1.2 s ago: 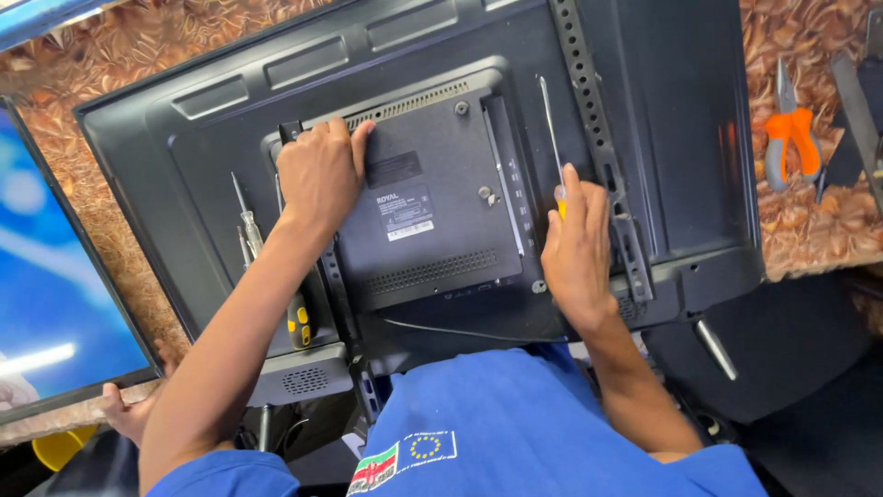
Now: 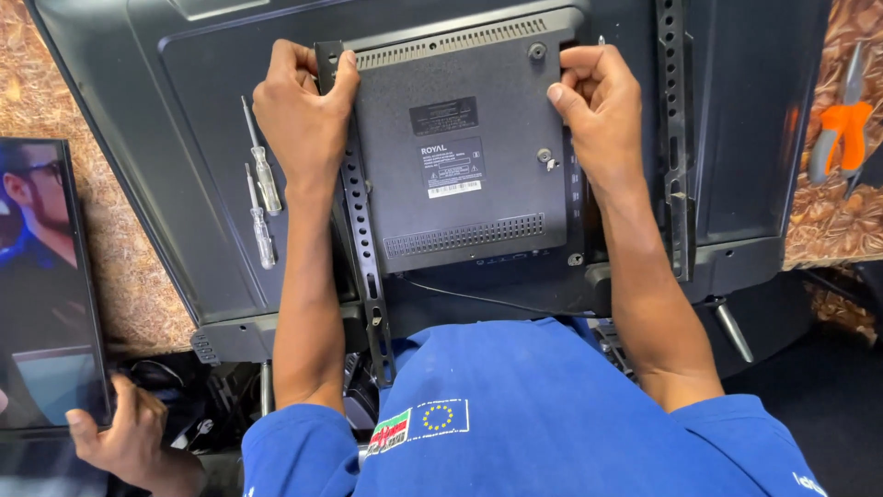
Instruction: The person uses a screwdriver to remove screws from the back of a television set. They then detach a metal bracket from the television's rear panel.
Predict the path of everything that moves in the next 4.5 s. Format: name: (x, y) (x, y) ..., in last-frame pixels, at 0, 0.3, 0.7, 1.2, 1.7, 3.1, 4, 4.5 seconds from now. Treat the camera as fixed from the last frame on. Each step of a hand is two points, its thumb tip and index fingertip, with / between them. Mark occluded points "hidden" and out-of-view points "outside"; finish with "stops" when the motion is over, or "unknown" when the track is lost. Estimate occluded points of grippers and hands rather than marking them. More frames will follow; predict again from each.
black perforated metal bracket: (357, 214) (348, 215) (349, 225) (372, 219) (381, 233) (394, 235) (406, 198) (395, 213)
black and yellow screwdriver: (303, 238) (303, 238) (303, 238) (303, 238) (303, 238) (266, 233) stops
clear tester screwdriver: (261, 163) (261, 163) (261, 163) (261, 163) (261, 163) (243, 177) (229, 176) (229, 176)
clear tester screwdriver: (259, 221) (259, 221) (259, 221) (259, 221) (259, 221) (244, 228) stops
left hand: (347, 54)/(317, 84) (349, 58)/(325, 81) (361, 74)/(320, 78) (379, 215)/(351, 240) (354, 230)/(356, 241) (294, 251)/(257, 242) (330, 304)/(324, 325) (334, 300)/(323, 327)
right hand: (551, 88)/(559, 62) (568, 83)/(562, 59) (563, 90)/(558, 61) (381, 253)/(370, 209) (378, 283)/(373, 288) (394, 297)/(383, 301) (399, 319)/(392, 334) (390, 324)/(389, 344)

